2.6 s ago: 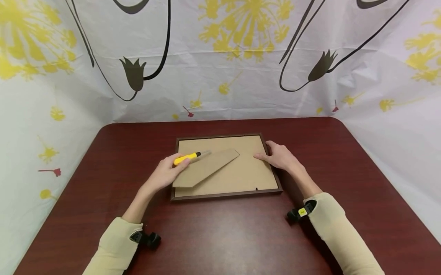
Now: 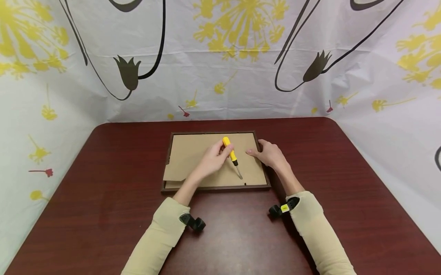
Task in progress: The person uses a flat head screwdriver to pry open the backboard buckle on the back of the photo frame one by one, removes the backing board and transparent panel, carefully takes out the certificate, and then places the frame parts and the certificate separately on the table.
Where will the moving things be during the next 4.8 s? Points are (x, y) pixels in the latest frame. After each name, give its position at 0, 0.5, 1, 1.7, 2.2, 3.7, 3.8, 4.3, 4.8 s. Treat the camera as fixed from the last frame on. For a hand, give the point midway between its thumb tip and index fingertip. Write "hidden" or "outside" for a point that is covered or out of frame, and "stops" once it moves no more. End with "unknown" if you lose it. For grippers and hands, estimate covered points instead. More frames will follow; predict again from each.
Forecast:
yellow-handled flat head screwdriver: (233, 157) (236, 160) (238, 160) (238, 161) (240, 161) (238, 168) (238, 168) (243, 172) (244, 174)
left hand: (236, 149) (239, 152) (243, 152) (243, 153) (245, 154) (242, 163) (242, 163) (248, 174) (249, 180)

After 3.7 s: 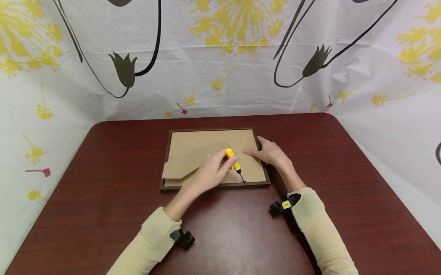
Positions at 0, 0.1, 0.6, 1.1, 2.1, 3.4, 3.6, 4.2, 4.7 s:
yellow-handled flat head screwdriver: (236, 166) (236, 166) (242, 169) (242, 172) (214, 155) (165, 160) (156, 163) (138, 179) (128, 187)
left hand: (240, 161) (241, 161) (247, 172) (248, 178) (219, 146) (171, 145) (162, 149) (147, 164) (138, 173)

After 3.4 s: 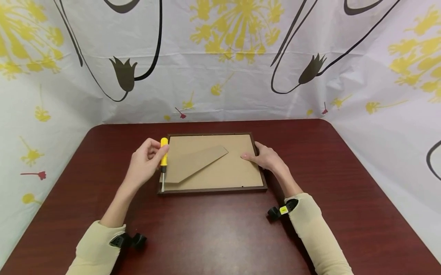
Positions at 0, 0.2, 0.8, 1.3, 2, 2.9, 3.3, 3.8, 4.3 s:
yellow-handled flat head screwdriver: (164, 163) (154, 166) (136, 182) (125, 190) (119, 194) (125, 195) (125, 195) hidden hidden
left hand: (170, 149) (161, 153) (145, 167) (135, 177) (131, 179) (134, 171) (148, 160) (164, 158) (170, 157)

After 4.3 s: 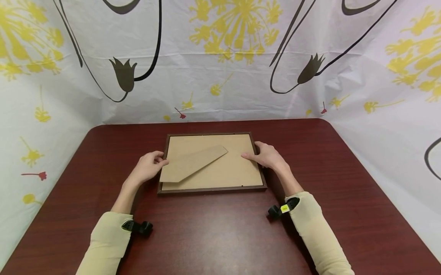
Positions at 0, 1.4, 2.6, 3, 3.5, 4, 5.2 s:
tan backing board with stand: (212, 161) (212, 161) (213, 159) (220, 160) stops
right hand: (254, 148) (220, 152) (219, 150) (226, 151) (234, 149) (254, 145) (263, 155)

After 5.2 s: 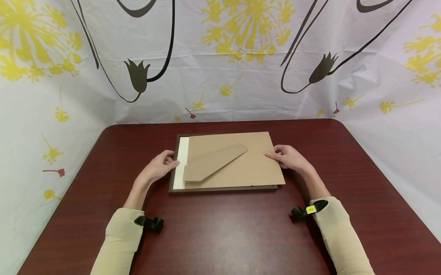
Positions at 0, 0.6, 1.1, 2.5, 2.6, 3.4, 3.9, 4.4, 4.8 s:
tan backing board with stand: (232, 160) (242, 155) (256, 149) (308, 141) (313, 143) (339, 148) (342, 148) (337, 147) (334, 149)
right hand: (273, 155) (284, 143) (301, 140) (355, 152) (360, 155) (374, 170) (367, 174) (358, 171) (359, 176)

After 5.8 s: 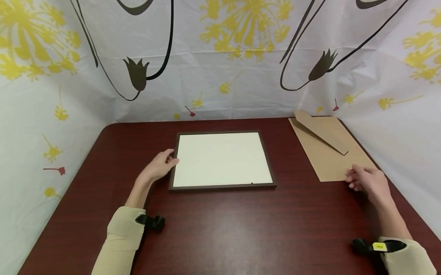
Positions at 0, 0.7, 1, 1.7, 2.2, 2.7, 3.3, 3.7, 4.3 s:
white certificate sheet: (221, 159) (224, 164) (224, 164) (224, 164) (224, 164) (224, 165) (224, 164) (226, 164) (232, 162)
left hand: (179, 154) (182, 159) (182, 156) (190, 152) stops
right hand: (352, 169) (312, 154) (294, 152) (264, 145) (261, 146) (259, 148) (256, 146) (265, 135) (271, 142)

